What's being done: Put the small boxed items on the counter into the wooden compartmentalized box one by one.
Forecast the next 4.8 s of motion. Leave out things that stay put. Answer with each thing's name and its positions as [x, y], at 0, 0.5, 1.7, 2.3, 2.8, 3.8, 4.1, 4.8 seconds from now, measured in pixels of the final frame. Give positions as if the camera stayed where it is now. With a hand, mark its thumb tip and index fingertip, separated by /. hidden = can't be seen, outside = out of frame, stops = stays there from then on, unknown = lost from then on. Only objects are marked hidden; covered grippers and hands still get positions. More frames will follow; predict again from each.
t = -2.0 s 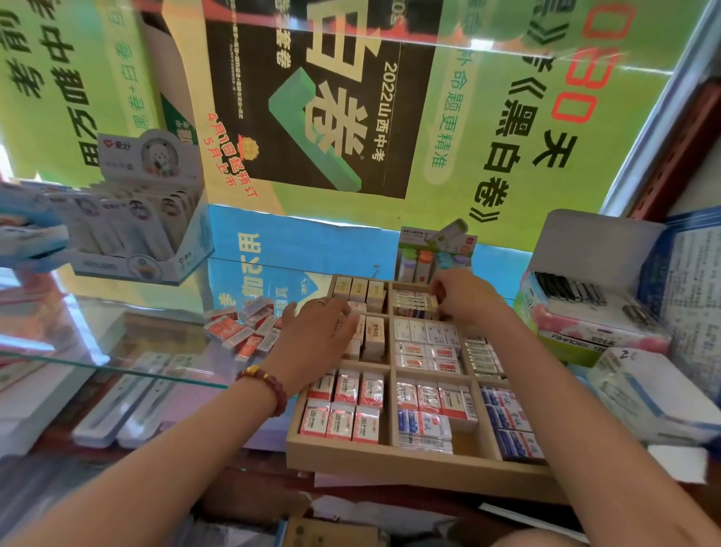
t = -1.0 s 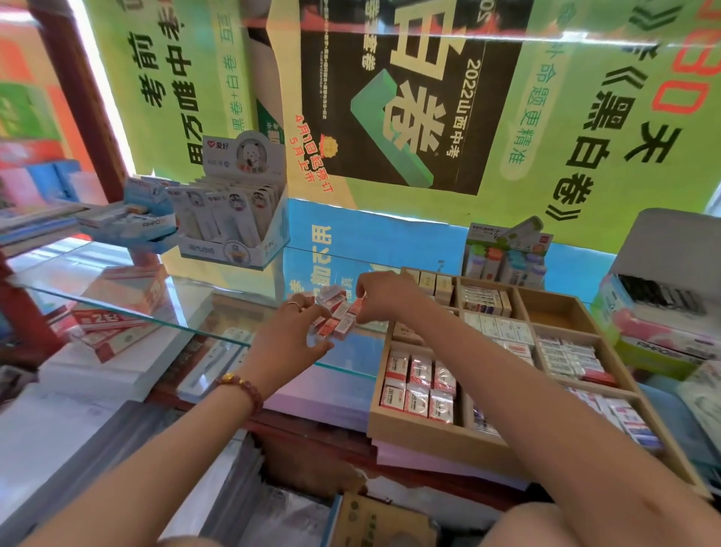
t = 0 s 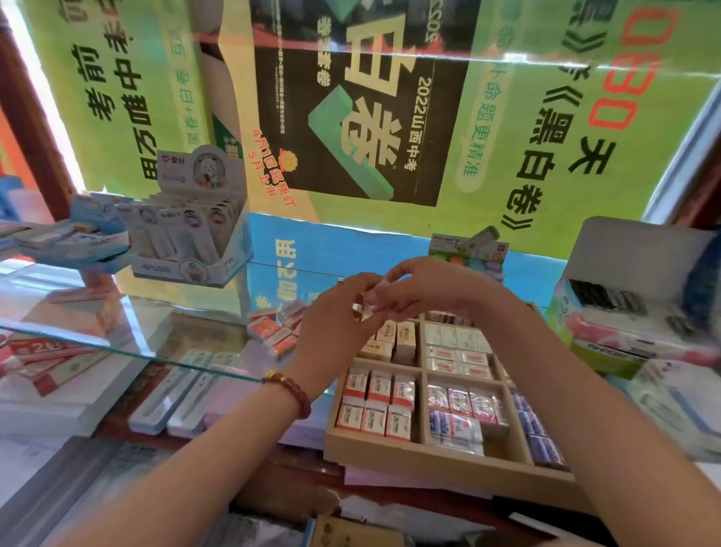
small white wrapped eraser: [370, 300] [448, 286] [456, 287] [450, 311] [450, 311] [446, 311] hidden hidden
left hand: [390, 310]/[389, 286] [431, 303]/[428, 288] [455, 281]/[454, 276] [411, 279]/[409, 291] [409, 277]/[408, 294] [373, 273]/[387, 280] [292, 318]/[297, 315] [276, 359]/[282, 346]
right hand: [366, 297]/[379, 296] [446, 292]/[448, 297] [452, 293]/[454, 288] [445, 316]/[439, 320] [458, 305]/[443, 312] [468, 284]/[451, 288] [384, 292]/[372, 297] [332, 326]/[331, 316]

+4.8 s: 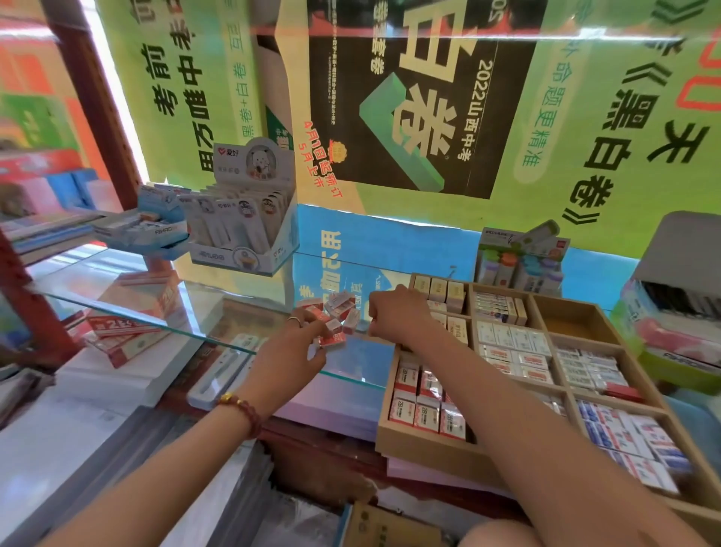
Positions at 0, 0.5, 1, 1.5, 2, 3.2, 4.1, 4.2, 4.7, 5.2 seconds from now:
row of red-and-white erasers: [333, 336] [332, 337] [331, 342] [337, 346] [346, 347] [353, 350] [345, 349] [347, 349] [347, 349] [356, 351]
left hand: [323, 348]/[329, 336] [325, 352]/[326, 340] [338, 351]/[334, 324] [340, 366]/[336, 320] [346, 358]/[347, 325] [342, 324]/[343, 322] [351, 364]/[342, 334] [353, 364]/[343, 334] stops
right hand: [378, 318]/[376, 308] [337, 324]/[348, 299] [344, 330]/[354, 302] [354, 358]/[349, 323] [376, 345]/[361, 309] [354, 359]/[357, 333] [350, 342]/[358, 338] [360, 360]/[359, 339] [360, 363]/[348, 327] [367, 369]/[365, 320]

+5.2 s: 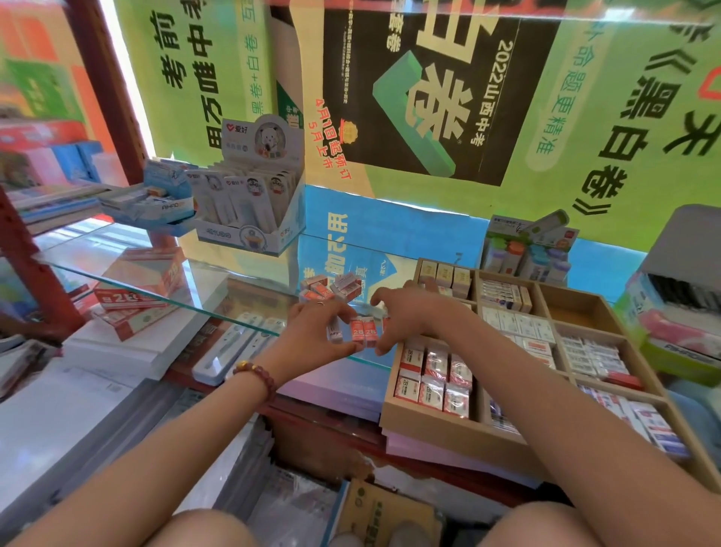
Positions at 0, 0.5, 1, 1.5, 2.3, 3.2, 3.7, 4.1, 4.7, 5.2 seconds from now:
row of red-and-white erasers: [362, 332] [363, 331] [363, 331] [357, 329] [349, 331] [567, 304] [563, 312] stops
left hand: [361, 344]/[355, 316] [340, 343]/[338, 311] [324, 294]/[327, 313] [344, 311]/[336, 311] [340, 327]/[332, 305] [513, 287]/[512, 287] [498, 297]/[506, 300] [491, 293]/[499, 300] [489, 295]/[497, 302] [417, 285]/[431, 281]
right hand: [372, 349]/[371, 302] [371, 346]/[359, 302] [364, 353]/[350, 308] [349, 348]/[342, 307] [335, 348]/[331, 311] [556, 314]/[557, 289] [576, 312]/[556, 277] [573, 307]/[574, 295] [575, 297]/[579, 293] [508, 289]/[498, 293]

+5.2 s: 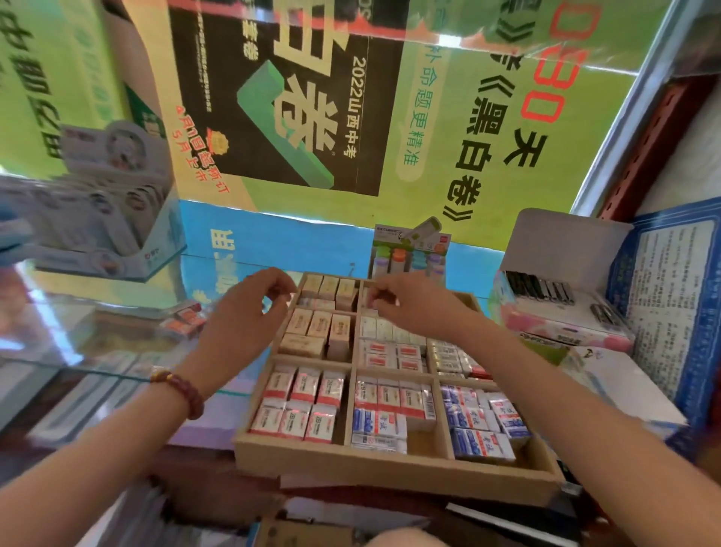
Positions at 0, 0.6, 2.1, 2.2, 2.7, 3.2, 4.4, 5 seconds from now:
small red-and-white eraser: [225, 315] [220, 316] hidden hidden hidden hidden [466, 299] [461, 310]
left hand: [281, 302]/[293, 297] [204, 335]/[192, 310] [355, 329]/[361, 312] [353, 331]/[359, 314] [349, 334]/[356, 316] [346, 331]/[356, 315] [346, 330]/[356, 310] [346, 331]/[356, 309]
right hand: [374, 297]/[367, 302] [232, 331]/[209, 301] [457, 301]/[465, 299] [458, 303]/[470, 301] [471, 309]/[465, 309] [472, 303]/[463, 299] [465, 309]/[456, 286] [458, 307]/[455, 294]

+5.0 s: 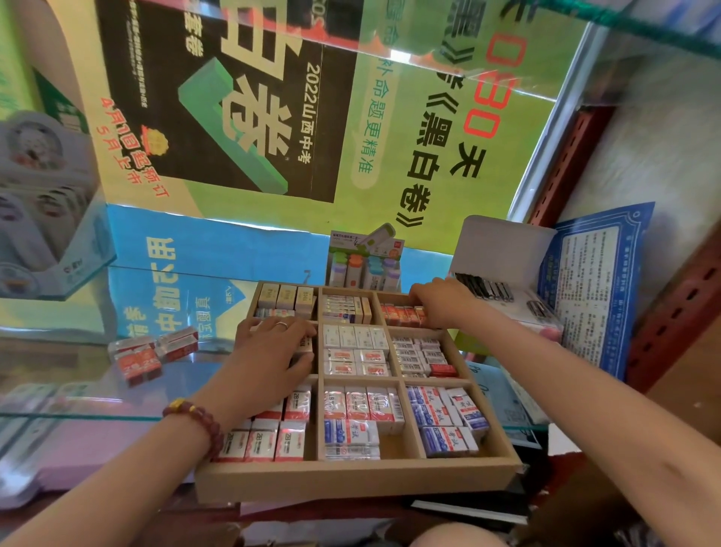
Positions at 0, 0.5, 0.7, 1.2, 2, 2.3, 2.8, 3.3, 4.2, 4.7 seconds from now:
small red-and-white eraser: [178, 344] [178, 344] [174, 346] [166, 349] [373, 270] [397, 292] [399, 298] [400, 304] [392, 310] [393, 304]
small bunch of red-and-white erasers: [136, 360] [136, 360] [134, 361] [127, 366] [181, 330] [328, 312] [355, 305] [356, 308] stops
left hand: [313, 340]/[321, 318] [301, 327]/[313, 316] [213, 330]/[224, 326] [152, 380]/[147, 336] [198, 324]/[181, 328] [336, 308]/[326, 306] [363, 300]/[353, 300] [366, 303]/[353, 302] stops
right hand: [417, 310]/[413, 297] [415, 285]/[401, 279] [314, 291]/[294, 288] [172, 359]/[162, 331] [371, 269]/[377, 273] [397, 289]/[407, 302] [392, 306]/[395, 314] [398, 298]/[411, 310] [384, 309]/[395, 320] [384, 303]/[406, 310]

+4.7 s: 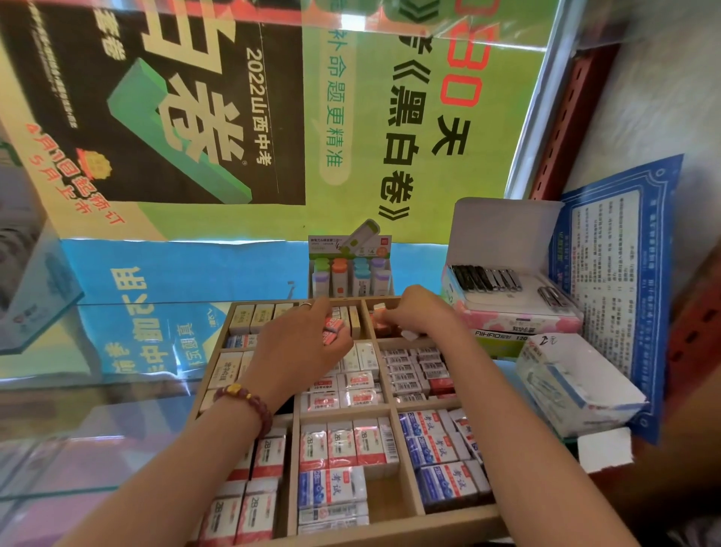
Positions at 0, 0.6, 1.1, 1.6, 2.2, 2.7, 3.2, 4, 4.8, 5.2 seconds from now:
small red-and-white eraser: [380, 314] [373, 311] [375, 309] [379, 305] [391, 316] [394, 317] [384, 305] [392, 314] stops
right hand: [373, 311]/[399, 316] [399, 275]/[404, 299] [380, 310]/[385, 306] [404, 280]/[405, 295] [393, 303]/[393, 302] [400, 288]/[420, 300] [386, 301]/[405, 314] [408, 300]/[405, 298] [386, 319]/[383, 304] [399, 313]/[383, 304]

